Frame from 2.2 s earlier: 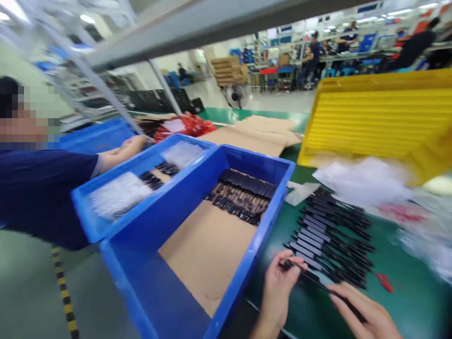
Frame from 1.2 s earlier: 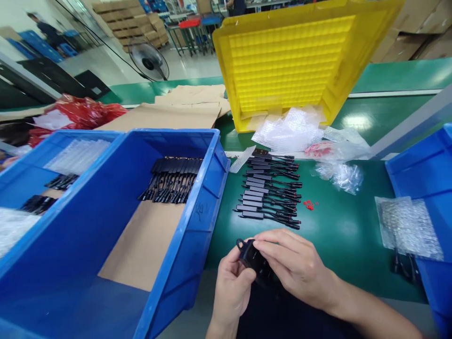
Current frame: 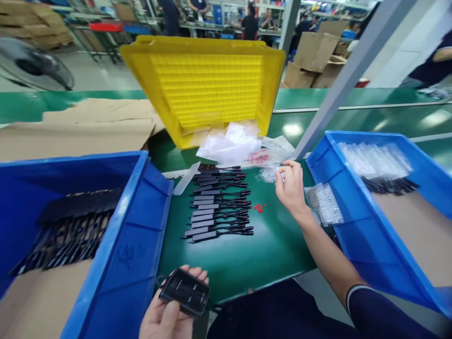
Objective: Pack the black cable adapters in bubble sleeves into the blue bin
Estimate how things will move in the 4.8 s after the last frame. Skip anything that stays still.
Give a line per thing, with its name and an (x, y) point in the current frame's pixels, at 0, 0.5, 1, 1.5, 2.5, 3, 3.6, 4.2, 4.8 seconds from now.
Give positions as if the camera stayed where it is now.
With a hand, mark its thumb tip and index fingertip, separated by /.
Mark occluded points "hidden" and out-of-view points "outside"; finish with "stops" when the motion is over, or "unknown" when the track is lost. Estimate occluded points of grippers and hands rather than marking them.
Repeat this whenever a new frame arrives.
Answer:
black cable adapter: (185, 291) (223, 231) (247, 193) (252, 195) (226, 213) (230, 211) (224, 216) (227, 216) (245, 243)
clear bubble sleeve: (186, 179) (186, 179) (188, 177) (209, 186) (201, 200) (198, 201) (198, 203) (217, 210) (246, 244)
right hand: (279, 176)/(276, 178) (278, 189)/(272, 184) (264, 211)/(257, 219) (266, 214)/(258, 220) (242, 231)/(240, 242) (245, 229)/(243, 239) (243, 236)/(236, 241) (242, 229)/(233, 216) (268, 236)/(249, 231)

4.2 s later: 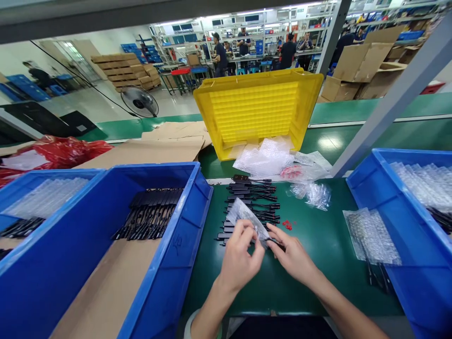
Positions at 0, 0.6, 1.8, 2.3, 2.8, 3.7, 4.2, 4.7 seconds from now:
black cable adapter: (256, 227) (272, 257) hidden hidden hidden hidden hidden hidden
black cable adapter: hidden (234, 237) (234, 259) (234, 269) (229, 244) (238, 262) (231, 270) (229, 272)
clear bubble sleeve: (247, 219) (273, 257) hidden hidden hidden hidden hidden hidden
left hand: (255, 240)/(258, 245) (258, 256)/(263, 262) (237, 270)/(233, 260) (239, 279)/(233, 264) (218, 240)/(227, 232) (229, 262)/(237, 246) (220, 269)/(231, 251) (220, 273)/(227, 251)
right hand: (269, 242)/(261, 228) (297, 255)/(277, 245) unknown

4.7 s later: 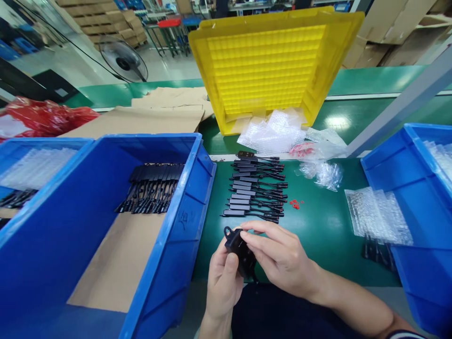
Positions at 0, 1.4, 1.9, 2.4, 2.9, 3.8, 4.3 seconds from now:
black cable adapter: (240, 250) (226, 232) (296, 181) (325, 174) (293, 206) (281, 238) (288, 248)
clear bubble sleeve: hidden hidden hidden (273, 133) (228, 242) (242, 254) (238, 244)
left hand: (231, 251)/(237, 229) (213, 228)/(223, 216) (261, 147)/(256, 150) (268, 133)/(266, 136) (251, 259)/(248, 249) (215, 266)/(214, 270) (260, 240)/(261, 242)
right hand: (255, 244)/(237, 240) (331, 182)/(326, 174) (317, 209)/(303, 209) (329, 199)/(318, 198) (315, 246)/(304, 245) (312, 269)/(306, 276) (314, 270)/(311, 282)

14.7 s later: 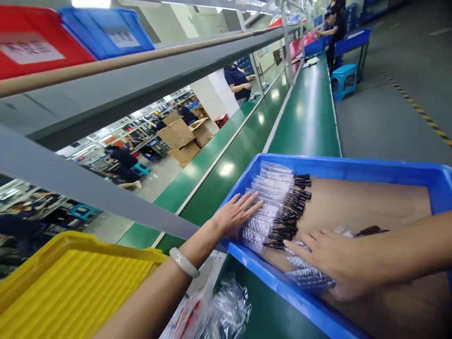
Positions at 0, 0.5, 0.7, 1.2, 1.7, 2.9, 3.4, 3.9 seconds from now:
bunch of bubble-sleeved adapters: (321, 261) (333, 263) stops
bubble-sleeved adapter: hidden (312, 237) (318, 243) (278, 229) (263, 246) (256, 245) stops
bubble-sleeved adapter: hidden hidden hidden hidden hidden (307, 238) (315, 235) (299, 217)
left hand: (237, 237)/(262, 203) (239, 235)/(257, 201) (238, 232)/(257, 201) (243, 231)/(256, 201) (237, 229)/(253, 202) (234, 231)/(236, 231) (236, 235)/(256, 207) (237, 236)/(257, 207)
right hand: (330, 287)/(287, 246) (322, 241)/(314, 235) (328, 232)/(336, 241) (284, 221)/(293, 229) (254, 240)/(257, 244) unknown

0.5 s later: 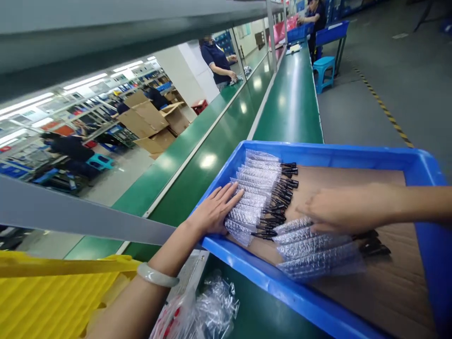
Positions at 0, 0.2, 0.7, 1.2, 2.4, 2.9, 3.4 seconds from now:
bubble-sleeved adapter: (300, 226) (305, 232) (266, 223) (250, 241) (243, 240) stops
bubble-sleeved adapter: hidden hidden hidden hidden (295, 228) (303, 225) (289, 208)
left hand: (223, 232)/(242, 193) (222, 229)/(242, 193) (228, 226)/(241, 193) (220, 225)/(237, 195) (216, 228)/(219, 228) (219, 232)/(241, 199) (221, 233)/(242, 199)
right hand: (313, 231)/(304, 225) (318, 221)/(326, 229) (275, 215)/(285, 223) (240, 237)/(243, 241) unknown

